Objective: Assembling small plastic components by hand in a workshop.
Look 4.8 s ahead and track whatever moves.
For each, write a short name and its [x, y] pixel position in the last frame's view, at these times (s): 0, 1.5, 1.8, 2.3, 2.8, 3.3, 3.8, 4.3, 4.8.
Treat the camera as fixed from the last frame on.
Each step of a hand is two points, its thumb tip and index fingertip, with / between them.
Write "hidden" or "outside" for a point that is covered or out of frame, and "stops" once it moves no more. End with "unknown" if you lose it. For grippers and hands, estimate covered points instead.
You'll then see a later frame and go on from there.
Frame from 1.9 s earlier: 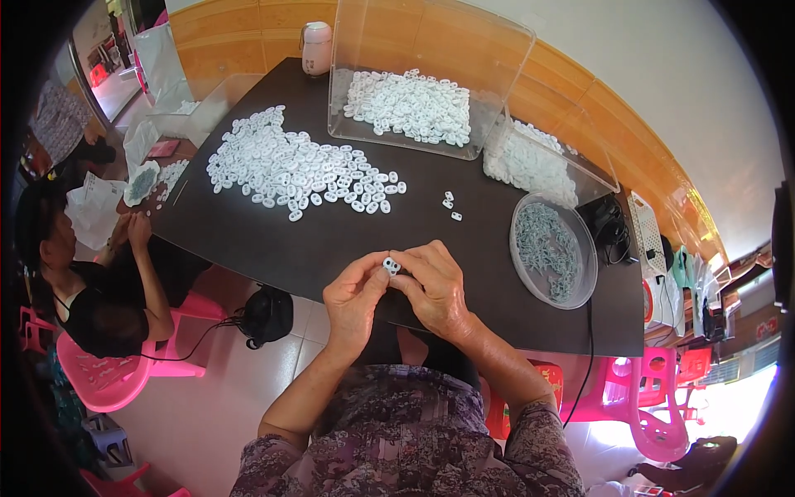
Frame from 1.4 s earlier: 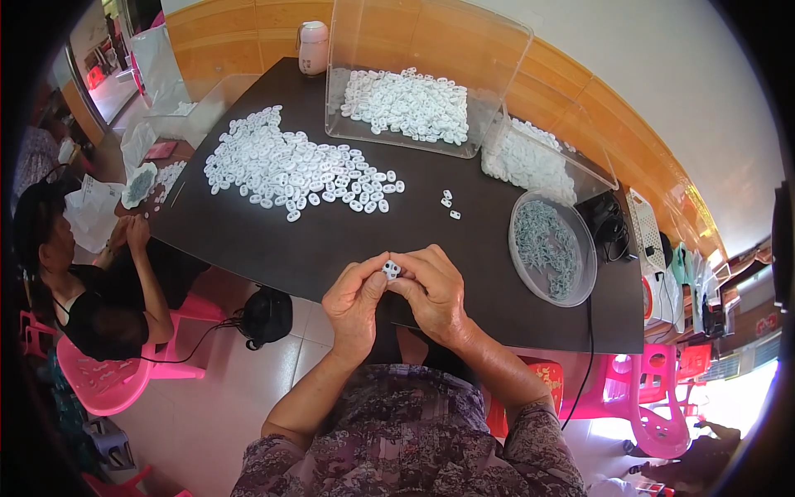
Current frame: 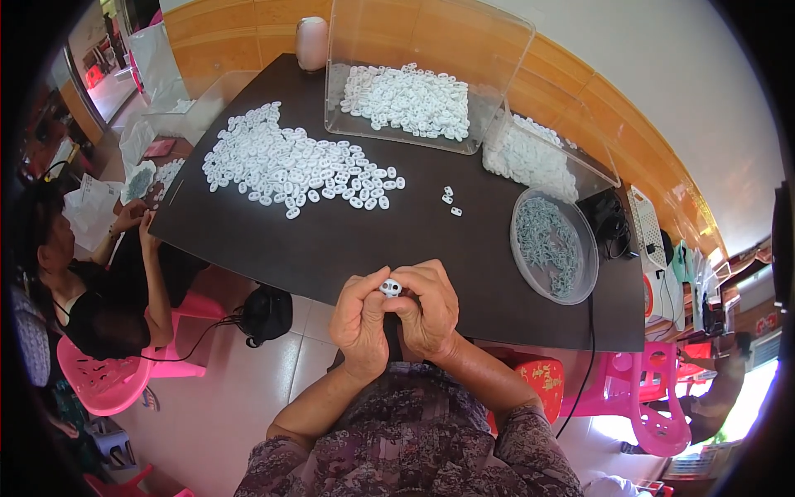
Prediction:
white two-hole cord lock assembly: [390, 288] [389, 303] [406, 278] [555, 116] hidden hidden hidden hidden hidden
small white two-hole plastic insert: [456, 211] [456, 211] [456, 211] [453, 199] [440, 226] [423, 261] [400, 256] [406, 261] [412, 265]
left hand: [379, 292]/[384, 272] [379, 305]/[385, 290] [391, 279]/[398, 262] [450, 213]/[458, 208] [441, 240]/[443, 237] [420, 260]/[414, 245] [392, 255]/[393, 256] [405, 265]/[405, 264] [412, 268]/[416, 259]
right hand: [378, 301]/[396, 274] [377, 310]/[392, 290] [399, 284]/[412, 272] [553, 118]/[556, 115] [493, 206]/[491, 200] [430, 255]/[426, 262] [466, 250]/[467, 246] [524, 252]/[523, 250] [520, 250]/[517, 242]

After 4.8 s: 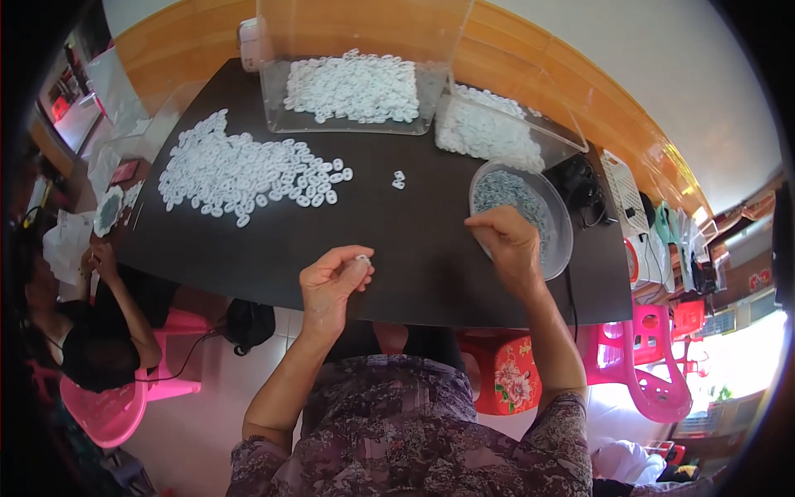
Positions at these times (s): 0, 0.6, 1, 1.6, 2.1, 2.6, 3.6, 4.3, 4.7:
small white two-hole plastic insert: [361, 258] [362, 270] [359, 273] [354, 273] [326, 257] [331, 257] [342, 259] stops
small metal spring: [467, 222] [377, 267] [372, 269] [367, 268] [341, 254] [346, 253] [356, 253] stops
left hand: [365, 261]/[369, 251] [368, 272]/[373, 263] [370, 274]/[370, 269] [364, 273]/[361, 263] [337, 258]/[340, 249] unknown
right hand: [480, 229]/[477, 221] [384, 267]/[384, 253] [378, 272]/[380, 259] [370, 268]/[374, 267] [352, 246]/[353, 246] [337, 195]/[345, 189] [367, 255]/[359, 245] [369, 251]/[361, 244] [385, 247]/[378, 238]

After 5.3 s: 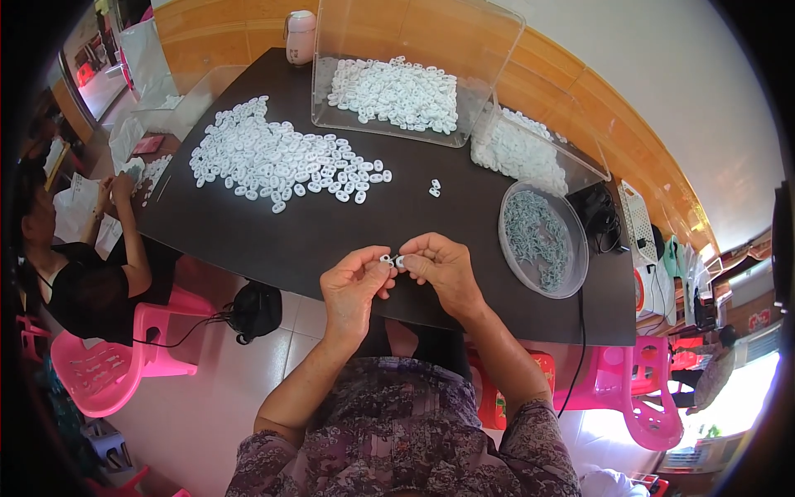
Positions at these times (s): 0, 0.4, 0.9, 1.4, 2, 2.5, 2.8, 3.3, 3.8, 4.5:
small white two-hole plastic insert: [386, 260] [389, 266] [386, 264] [386, 265] [386, 265] [386, 266] [391, 270] [393, 274] [389, 279] [381, 278]
white oval plastic shell: [400, 262] [400, 259] [404, 256] [398, 258] [392, 259] [392, 260] [394, 262] [394, 266] [390, 273] [381, 273]
left hand: [385, 262]/[388, 253] [389, 268]/[393, 259] [387, 269]/[389, 255] [386, 270]/[388, 258] [388, 268]/[388, 251] [386, 266]/[386, 249] [384, 264]/[388, 247] [383, 271]/[387, 254] [379, 277]/[384, 260] [367, 275]/[377, 262]
right hand: [408, 256]/[402, 250] [405, 257]/[400, 248] [411, 251]/[404, 244] [404, 254]/[397, 246] [401, 257]/[398, 255] [396, 273]/[396, 257] [394, 281]/[397, 254] [393, 282]/[398, 258] [386, 286]/[395, 263] [380, 284]/[387, 263]

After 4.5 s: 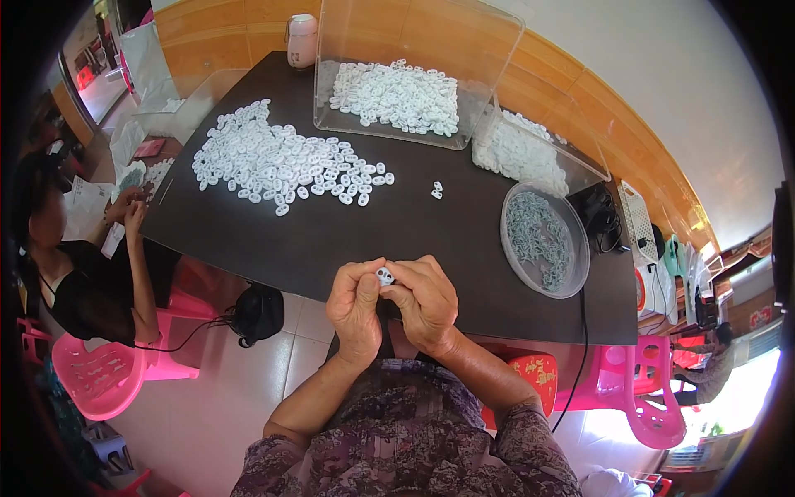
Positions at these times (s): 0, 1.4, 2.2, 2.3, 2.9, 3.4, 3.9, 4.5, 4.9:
small white two-hole plastic insert: [437, 186] [441, 185] [433, 204] [433, 205] [426, 220] [427, 252] [424, 241] [402, 226] [399, 226]
small white two-hole plastic insert: [436, 194] [436, 194] [433, 210] stops
small metal spring: hidden hidden hidden hidden hidden [462, 254] [429, 242] [424, 234] [432, 218]
left hand: [371, 276]/[381, 263] [419, 203]/[436, 188] [423, 216]/[431, 206] [422, 215]/[430, 205] [422, 225]/[419, 222] [424, 254]/[431, 250] [424, 241]/[424, 235] [404, 230]/[404, 230] [400, 230]/[400, 230]
right hand: [384, 285]/[391, 264] [534, 123]/[539, 114] [537, 231]/[538, 226] [536, 242]/[538, 237] [536, 257]/[537, 258] [468, 259]/[470, 248] [428, 248]/[431, 233] [426, 238]/[431, 225] [438, 233]/[442, 223]

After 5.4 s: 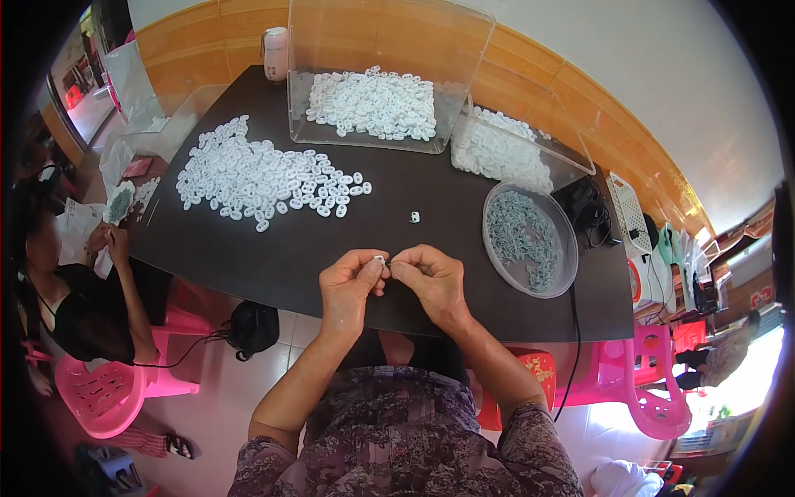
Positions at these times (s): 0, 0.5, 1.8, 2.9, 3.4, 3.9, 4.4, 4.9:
small white two-hole plastic insert: [379, 258] [380, 269] [377, 271] [369, 267] [371, 269] [367, 267] [353, 254] [338, 249]
small metal spring: [388, 261] [388, 272] [385, 273] [376, 270] [378, 271] [372, 267] [359, 253] [347, 249]
left hand: [379, 260]/[384, 255] [378, 271]/[386, 265] [376, 272]/[383, 267] [367, 270]/[375, 265] [369, 272]/[374, 266] [368, 271]/[373, 267] [352, 255]/[360, 251] [334, 250]/[342, 244]
right hand: [396, 268]/[394, 262] [397, 274]/[393, 268] [394, 276]/[388, 271] [387, 269]/[381, 271] [386, 270]/[380, 270] [377, 269]/[377, 274] [369, 254]/[368, 256] [348, 209]/[362, 206]

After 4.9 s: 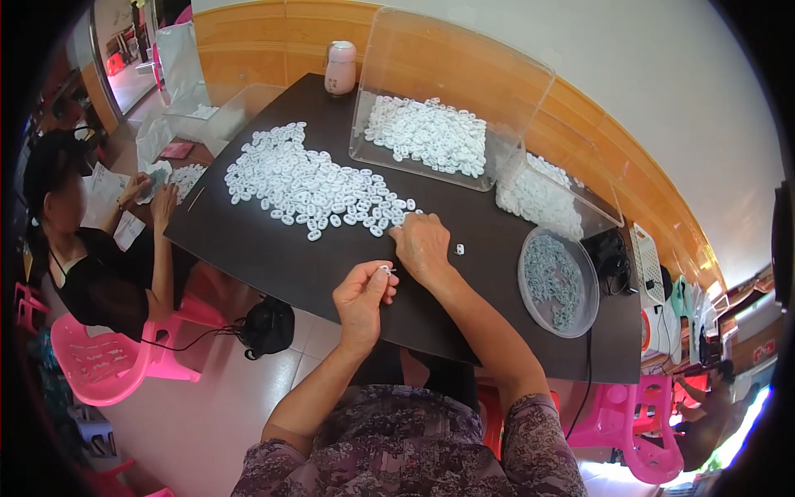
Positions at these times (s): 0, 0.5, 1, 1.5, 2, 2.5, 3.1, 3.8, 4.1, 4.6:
small white two-hole plastic insert: [385, 268] [384, 269] [412, 283] [419, 292] [418, 294] [420, 295] [425, 299] [425, 305] [424, 308] [419, 311]
small metal spring: [394, 270] [392, 271] [422, 285] [427, 293] hidden hidden hidden hidden hidden hidden
white oval plastic shell: hidden [421, 273] [434, 287] [435, 286] [428, 288] [425, 291] [428, 293] [426, 299] [425, 302] [419, 307]
left hand: [382, 269]/[389, 264] [382, 270]/[389, 266] [411, 285]/[415, 276] [420, 296]/[422, 286] [418, 297]/[419, 289] [423, 298]/[421, 278] [421, 296]/[426, 282] [414, 303]/[420, 287] [417, 306]/[418, 285] [410, 310]/[413, 294]
right hand: [394, 231]/[407, 231] [425, 272]/[423, 263] [438, 284]/[429, 280] [442, 287]/[436, 276] [437, 290]/[432, 279] [436, 293]/[431, 284] [428, 310]/[431, 283] [422, 314]/[431, 290] [419, 316]/[431, 292] [413, 321]/[426, 297]

